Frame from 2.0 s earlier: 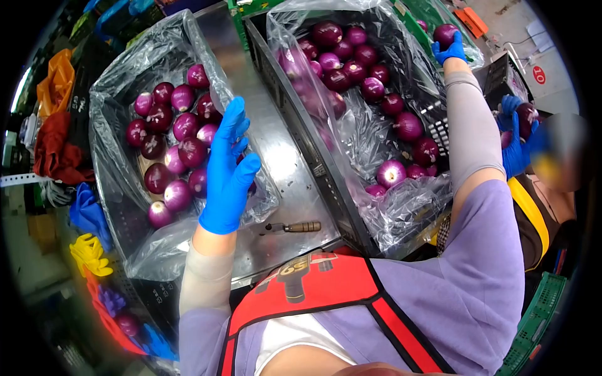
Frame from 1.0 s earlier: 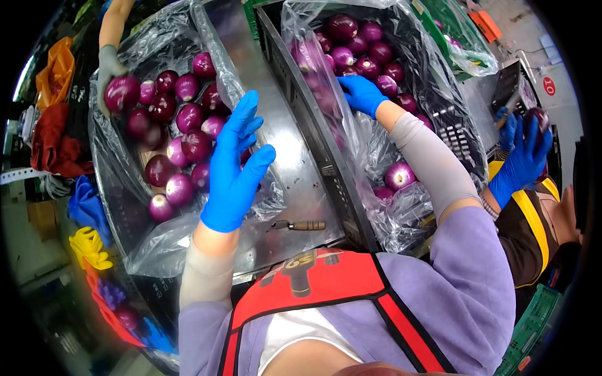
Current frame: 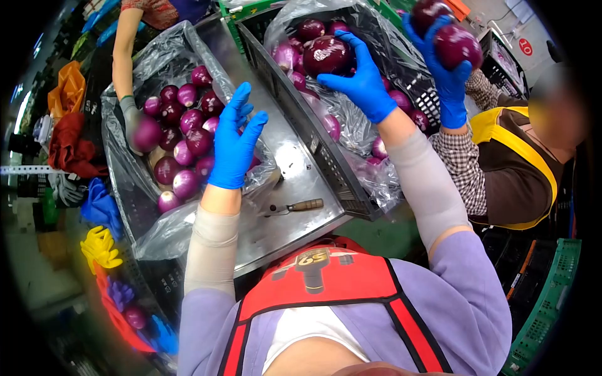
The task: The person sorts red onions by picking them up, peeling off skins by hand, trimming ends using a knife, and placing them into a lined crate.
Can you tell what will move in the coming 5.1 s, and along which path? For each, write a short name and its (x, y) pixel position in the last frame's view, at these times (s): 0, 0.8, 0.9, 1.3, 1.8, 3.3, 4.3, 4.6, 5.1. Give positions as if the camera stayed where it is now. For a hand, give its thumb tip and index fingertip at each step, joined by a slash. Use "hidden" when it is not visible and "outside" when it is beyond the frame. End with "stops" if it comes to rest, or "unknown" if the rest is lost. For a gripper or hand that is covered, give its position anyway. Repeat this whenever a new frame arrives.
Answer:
large dark red onion: (327, 57) (452, 77) (453, 59) (415, 54) (151, 92) (253, 146) (248, 153) (238, 157) (252, 145)
bright purple onion: (457, 47) (457, 47) (457, 47) (357, 82) (187, 127) hidden hidden hidden hidden
dark red onion: (431, 16) (431, 16) (431, 16) (338, 37) (165, 104) hidden hidden hidden hidden
left hand: (265, 117)/(244, 87) (299, 54)/(284, 41) (306, 25)/(300, 30) (323, 30)/(345, 33) (166, 85)/(203, 70) (211, 130)/(205, 101) (272, 162)/(214, 117) (272, 167)/(204, 124) (280, 184)/(211, 119)
right hand: (320, 81)/(338, 34) (483, 116)/(458, 61) (478, 79)/(447, 40) (425, 70)/(409, 44) (215, 55)/(225, 33) (269, 162)/(280, 82) (282, 142)/(287, 78) (286, 119)/(269, 112) (280, 160)/(277, 82)

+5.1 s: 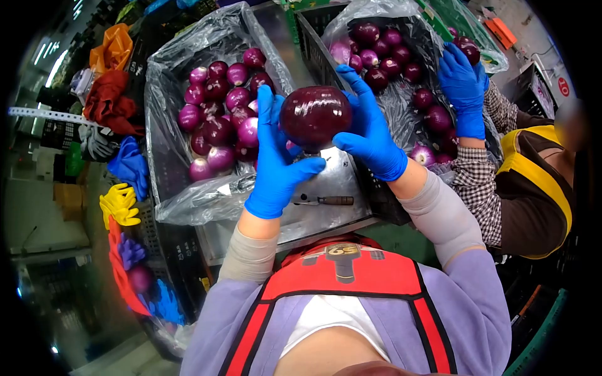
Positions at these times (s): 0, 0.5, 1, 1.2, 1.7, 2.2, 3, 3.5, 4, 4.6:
large dark red onion: (315, 117) (315, 128) (301, 131) (295, 126) (296, 124) (301, 116) (329, 110) (321, 119) (285, 116) (284, 118)
left hand: (327, 164)/(268, 93) (270, 129)/(312, 108) (279, 155)/(295, 96) (282, 143)/(284, 90) (286, 154)/(275, 92) (319, 155)/(275, 85) (303, 131)/(302, 103) (304, 131)/(314, 113) (245, 123)/(308, 106) (244, 120)/(314, 104)
right hand: (332, 141)/(336, 71) (325, 164)/(335, 87) (323, 164)/(322, 98) (324, 157)/(327, 86) (325, 155)/(325, 84) (330, 130)/(327, 80) (336, 131)/(339, 72) (324, 148)/(323, 91) (356, 102)/(356, 97) (334, 122)/(328, 93)

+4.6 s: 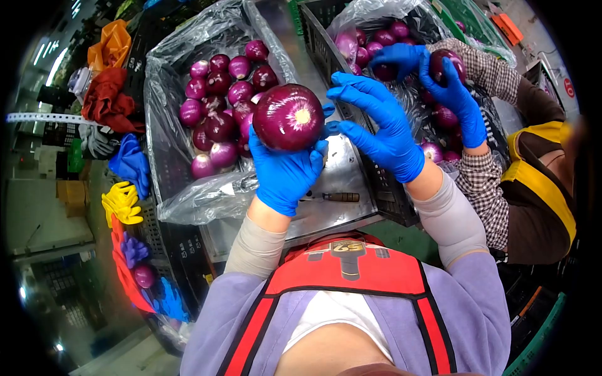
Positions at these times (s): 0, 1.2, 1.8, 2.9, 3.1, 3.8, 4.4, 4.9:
large dark red onion: (288, 118) (282, 121) (309, 121) (272, 131) (213, 144) (181, 190) (274, 195) (267, 200)
wooden-handled knife: (324, 196) (324, 196) (324, 196) (324, 196) (324, 196) (322, 210) (316, 199) (336, 168)
left hand: (247, 120)/(319, 103) (250, 118)/(300, 102) (330, 149)/(278, 93) (278, 159)/(253, 109) (170, 178)/(208, 124) (153, 226)/(167, 166) (296, 240)/(252, 151) (231, 228)/(267, 151)
right hand: (341, 124)/(336, 93) (336, 142)/(329, 125) (336, 109)/(312, 99) (382, 113)/(368, 100) (338, 240)/(324, 224) (339, 218)/(335, 209) (337, 215)/(330, 187) (360, 184)/(354, 164)

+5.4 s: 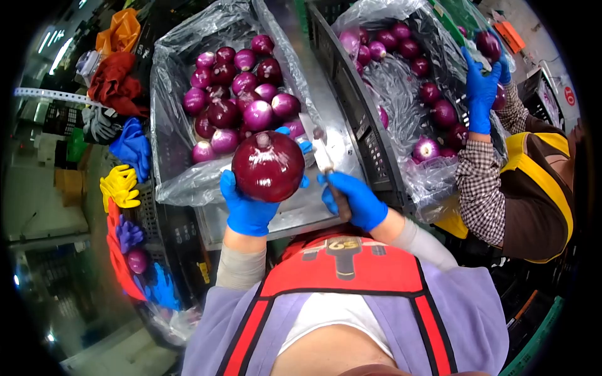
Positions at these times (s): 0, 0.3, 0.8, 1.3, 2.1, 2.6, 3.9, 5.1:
large dark red onion: (268, 166) (255, 168) (276, 174) (277, 177) (272, 191) (276, 183) (266, 177) (274, 186)
wooden-handled knife: (329, 177) (335, 181) (325, 184) (318, 184) (317, 190) (318, 182) (315, 184) (316, 174)
left hand: (219, 171)/(262, 134) (199, 173)/(251, 128) (274, 198)/(265, 130) (293, 221)/(264, 131) (258, 218)/(269, 143) (262, 214)/(288, 143) (223, 189)/(278, 138) (221, 168)/(289, 146)
right hand: (333, 172)/(317, 180) (341, 185)/(326, 195) (337, 200)/(337, 173) (330, 202)/(328, 170) (332, 206)/(330, 180) (332, 200)/(330, 170) (331, 198)/(328, 170) (327, 196)/(323, 163)

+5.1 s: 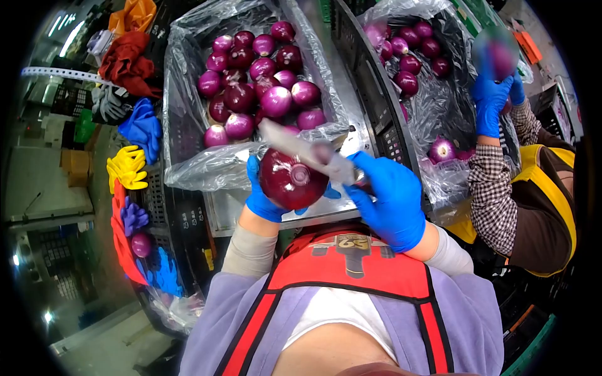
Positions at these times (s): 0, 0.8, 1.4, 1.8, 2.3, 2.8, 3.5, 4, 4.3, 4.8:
large dark red onion: (293, 176) (198, 74) (207, 79) (213, 83) stops
wooden-handled knife: (338, 166) (337, 199) (333, 194) stops
pointed purple onion: (403, 112) (403, 112) (403, 112) (402, 118) (404, 99) (406, 52) (361, 89) (304, 77) (311, 80) (331, 83)
left hand: (238, 153)/(310, 135) (212, 78)/(185, 65) (204, 82)/(211, 58) (214, 84)/(216, 57) (293, 82)/(279, 44) (326, 119)/(313, 78) (372, 120)/(343, 58) (261, 83)/(316, 67) (273, 83)/(327, 72) (290, 86)/(339, 77)
right hand: (348, 189)/(348, 155) (348, 206)/(345, 196) (424, 136)/(418, 117) (402, 105)/(406, 102) (392, 105)/(408, 86) (388, 73)/(418, 33) (361, 123)/(371, 57) (360, 109)/(365, 60) (360, 104)/(366, 67) (365, 101)/(370, 85)

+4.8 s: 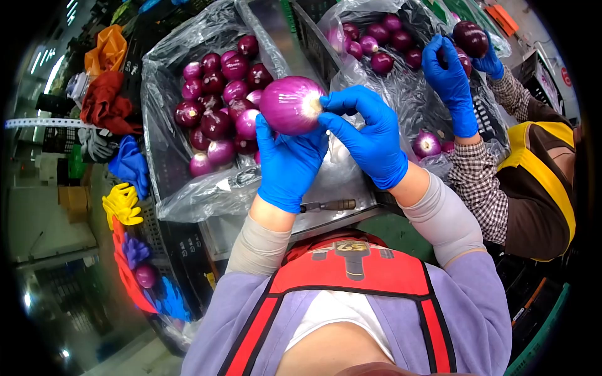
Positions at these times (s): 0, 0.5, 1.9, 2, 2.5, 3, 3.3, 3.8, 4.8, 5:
pointed purple onion: (293, 105) (294, 106) outside (467, 3) hidden hidden hidden hidden hidden hidden
oval purple onion: (339, 39) (339, 39) (339, 39) (339, 39) (339, 39) (334, 37) (358, 34) (350, 26) (302, 77) (302, 79)
left hand: (251, 117)/(300, 97) (253, 114)/(308, 97) (329, 111)/(333, 86) (330, 114)/(334, 87) (332, 114)/(336, 85) (332, 111)/(334, 86) (331, 110)/(334, 86) (313, 77)/(297, 44) (319, 109)/(283, 54) (307, 108)/(288, 55)
right hand: (324, 123)/(327, 105) (324, 139)/(326, 125) outside (460, 13)/outside outside (329, 52)/(337, 22) (348, 35)/(364, 20) (386, 18)/(339, 19) (335, 73)/(332, 61) (344, 66)/(339, 55)

